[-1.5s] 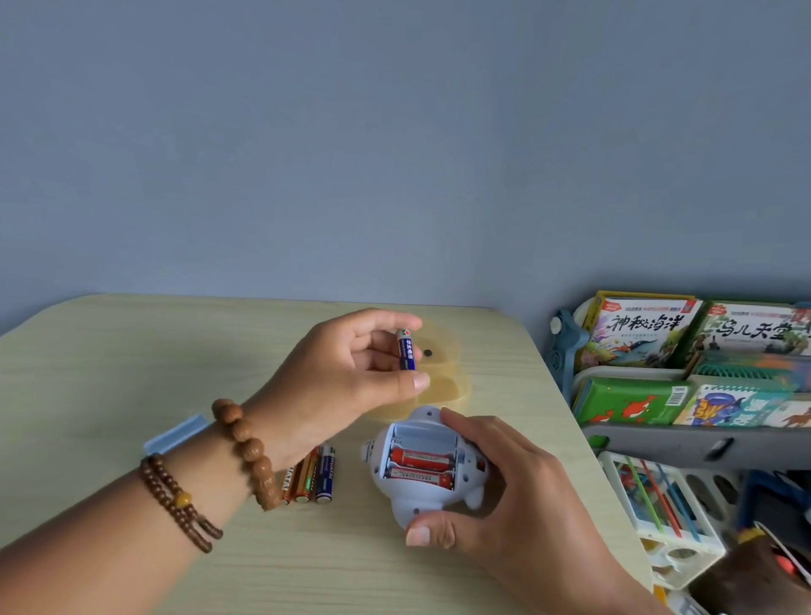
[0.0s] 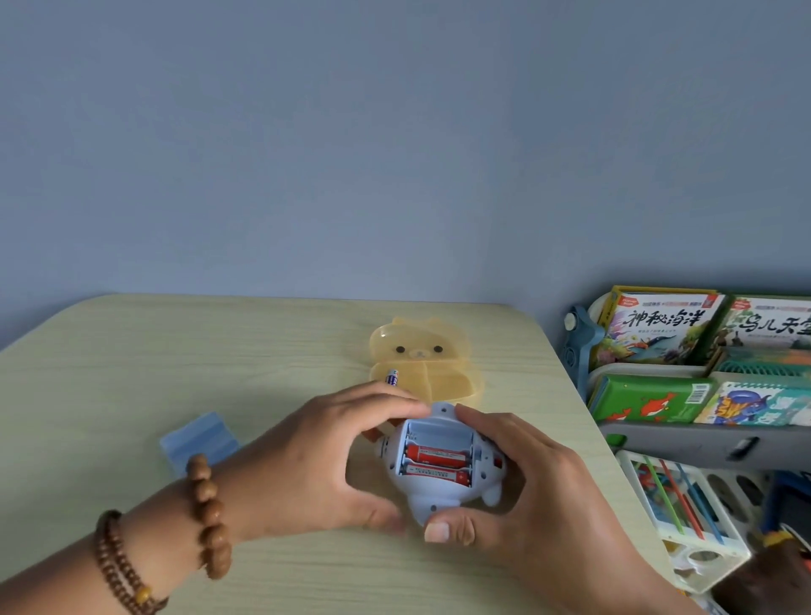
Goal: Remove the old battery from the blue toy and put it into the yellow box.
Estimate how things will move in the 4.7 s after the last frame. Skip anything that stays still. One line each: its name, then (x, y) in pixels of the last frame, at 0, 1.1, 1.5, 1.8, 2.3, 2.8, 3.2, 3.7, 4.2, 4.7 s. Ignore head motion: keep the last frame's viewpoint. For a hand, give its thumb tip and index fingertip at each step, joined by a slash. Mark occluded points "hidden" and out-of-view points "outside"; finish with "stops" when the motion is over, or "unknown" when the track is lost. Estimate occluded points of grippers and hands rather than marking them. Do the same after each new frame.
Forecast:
light blue toy: (441, 463) (437, 475) (439, 476) (438, 475) (443, 484) (444, 477) (445, 473) (442, 472) (441, 474) (441, 481)
red battery: (437, 455) hidden hidden (446, 469) (427, 468) (446, 396) (461, 342) (407, 368) (401, 387) (401, 387)
left hand: (412, 529)/(435, 404) (431, 529)/(440, 424) (432, 530)/(442, 425) (430, 526)/(437, 422) (428, 527)/(438, 430) (425, 521)/(432, 424) stops
right hand: (419, 553)/(439, 409) (401, 447)/(444, 418) (406, 455)/(444, 415) (415, 464)/(451, 391) (417, 471)/(415, 462) (464, 393)/(450, 369) (442, 377)/(455, 323) (395, 394)/(403, 353) (397, 388)/(404, 351) (441, 571)/(432, 422)

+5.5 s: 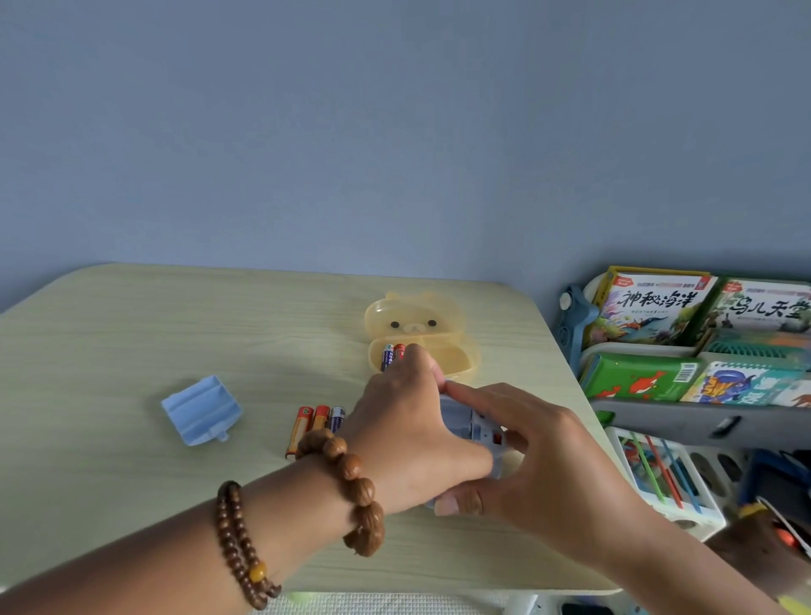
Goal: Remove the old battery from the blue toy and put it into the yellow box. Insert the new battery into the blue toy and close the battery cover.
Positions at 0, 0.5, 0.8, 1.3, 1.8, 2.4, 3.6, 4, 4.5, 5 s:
light blue toy: (469, 434) (472, 433) (476, 448) (471, 439) (439, 445) (435, 436) (437, 439) (438, 439) (438, 439) (445, 446)
red battery: hidden hidden hidden (444, 449) (434, 373) (404, 332) (413, 362) stops
orange battery: (299, 431) (299, 431) (299, 431) (299, 431) (299, 431) (299, 431) (299, 431) (289, 410) (422, 366) (442, 403)
left hand: (480, 452)/(450, 386) (481, 454)/(447, 386) (482, 418)/(446, 371) (472, 458)/(459, 446) (448, 381)/(434, 377) (417, 354)/(418, 310) (313, 479)/(335, 375) (305, 447)/(325, 388) (428, 383)/(444, 351) (444, 410)/(464, 392)
right hand: (436, 518)/(433, 383) (435, 518)/(430, 381) (434, 517)/(434, 384) (453, 498)/(436, 402) (430, 517)/(431, 391) (434, 520)/(436, 388) (435, 520)/(439, 390) (436, 519)/(439, 389) (433, 521)/(438, 392) (434, 507)/(435, 401)

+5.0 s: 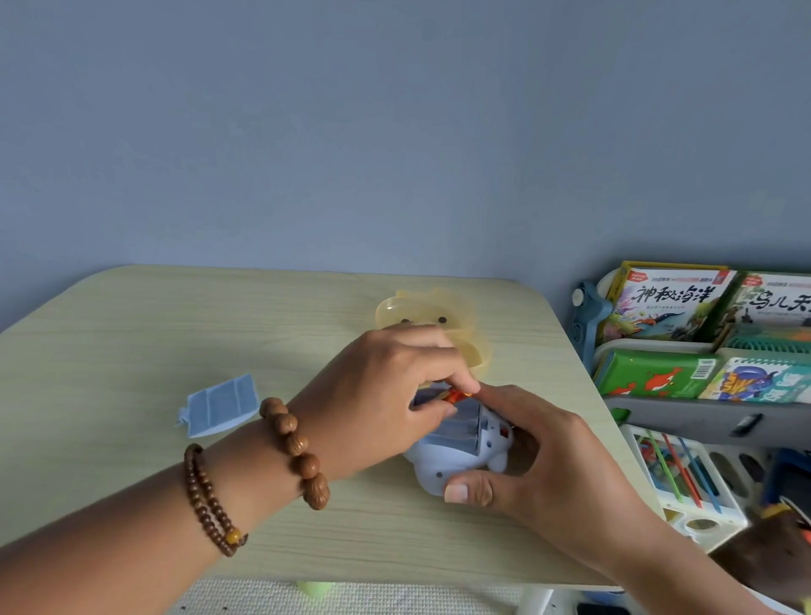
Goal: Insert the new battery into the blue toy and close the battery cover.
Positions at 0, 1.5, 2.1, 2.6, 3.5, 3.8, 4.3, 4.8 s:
orange battery: (452, 396) (435, 409) (431, 415) (447, 417) stops
orange battery: (329, 423) (329, 423) (329, 423) (329, 423) (406, 386) (417, 406) (446, 429) (452, 430)
left hand: (455, 404)/(475, 386) (466, 515)/(467, 380) (461, 514)/(463, 381) (356, 471)/(377, 359) (412, 390)/(433, 379) (426, 416)/(437, 386) (447, 436)/(445, 418) (457, 440)/(451, 412)
right hand: (445, 499)/(445, 395) (459, 390)/(453, 390) (454, 424)/(453, 398) (462, 499)/(458, 399) stops

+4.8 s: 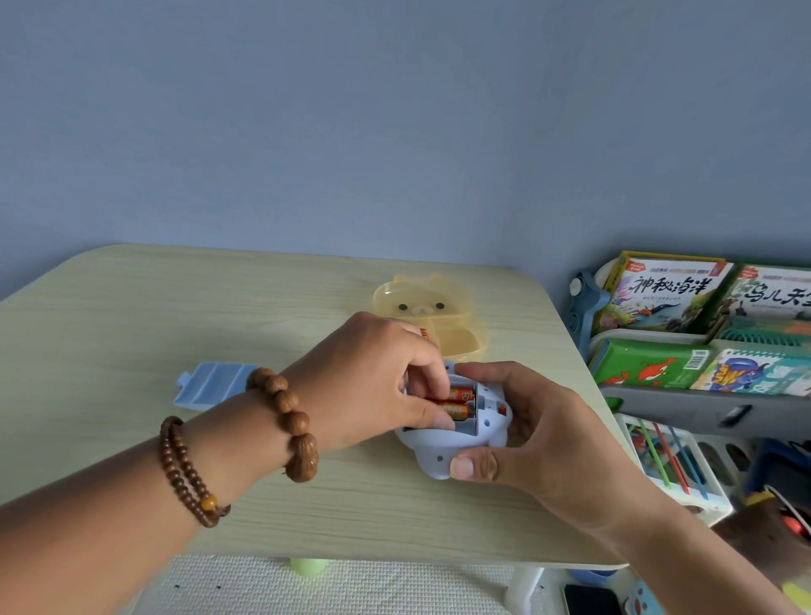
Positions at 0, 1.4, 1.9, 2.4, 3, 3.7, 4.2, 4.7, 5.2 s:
dark blue battery: (335, 423) (335, 423) (331, 390) (433, 411) (437, 423) (440, 433) stops
left hand: (454, 423)/(450, 395) (358, 425)/(358, 357) (323, 400)/(350, 379) (431, 416)/(441, 385) (459, 416)/(471, 407) (448, 470)/(442, 360) (454, 477)/(445, 378) (451, 471)/(447, 367) (229, 413)/(261, 354)
right hand: (456, 478)/(457, 379) (460, 483)/(452, 380) (458, 484)/(452, 379) (457, 483)/(453, 378) (457, 483)/(455, 376) (469, 430)/(455, 381) stops

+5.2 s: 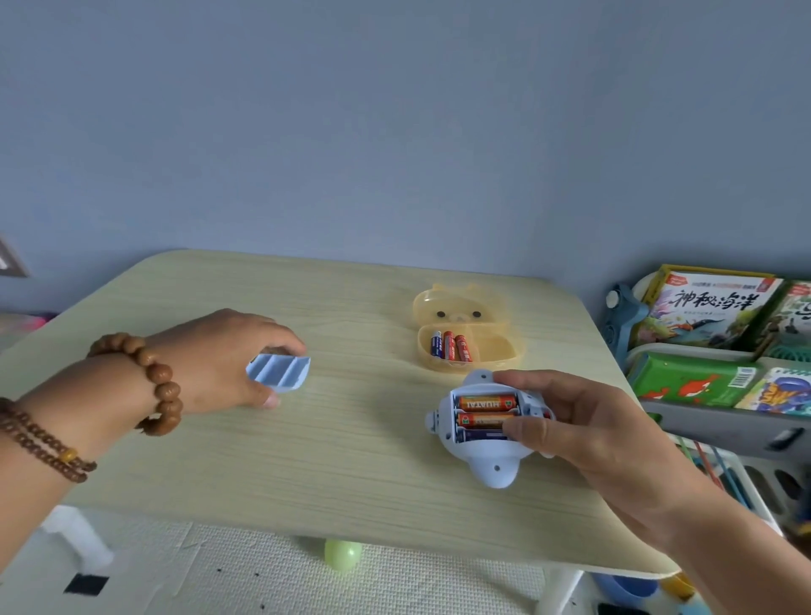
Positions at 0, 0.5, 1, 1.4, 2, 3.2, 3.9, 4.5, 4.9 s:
light blue battery cover: (279, 370) (390, 327) (412, 398) (423, 366) (424, 378) (442, 348) (502, 355) (491, 337) (510, 349)
left hand: (283, 405)/(312, 352) (399, 347)/(391, 309) (453, 328)/(408, 334) (451, 306)/(457, 347) (440, 341)/(454, 368) (435, 364)/(451, 332) (521, 402)/(493, 350) (504, 354)/(503, 298) (510, 391)/(528, 319)

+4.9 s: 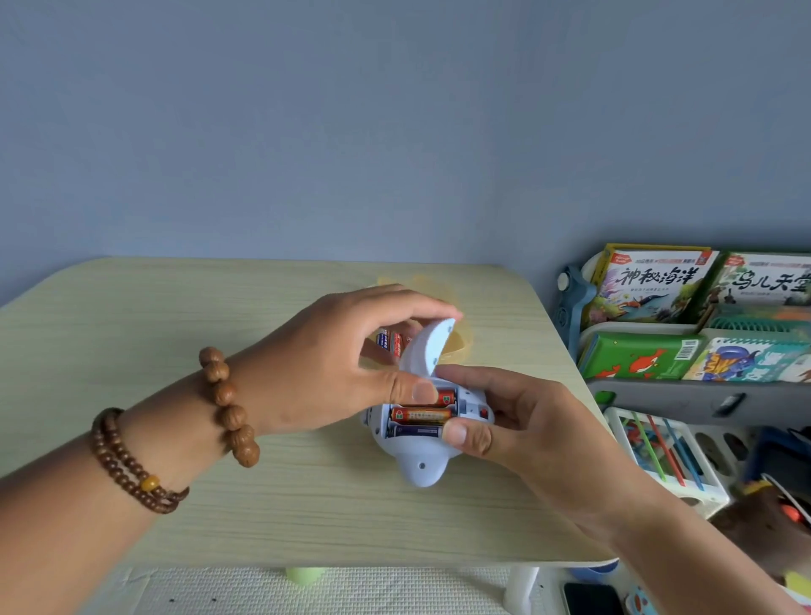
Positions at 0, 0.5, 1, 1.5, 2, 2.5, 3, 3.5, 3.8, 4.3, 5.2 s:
light blue battery cover: (427, 347) (437, 354) (441, 381) (418, 399) (416, 407) (417, 412) stops
small black screwdriver: hidden hidden hidden hidden hidden hidden hidden (528, 406) (517, 386) (514, 383) (494, 380)
left hand: (440, 390)/(459, 311) (453, 413)/(465, 333) (426, 421)/(457, 339) (400, 433)/(439, 355) (395, 441)/(439, 367) (400, 445)/(440, 374) (424, 465)/(439, 387) (439, 454)/(442, 387) stops
right hand: (448, 434)/(437, 380) (449, 432)/(438, 377) (446, 427)/(435, 398) (447, 437)/(432, 379) (448, 435)/(428, 378) (462, 390)/(430, 383) (464, 394)/(435, 377) (509, 424)/(531, 406) (530, 401)/(534, 406) (531, 382)/(516, 385) (475, 374)/(495, 366)

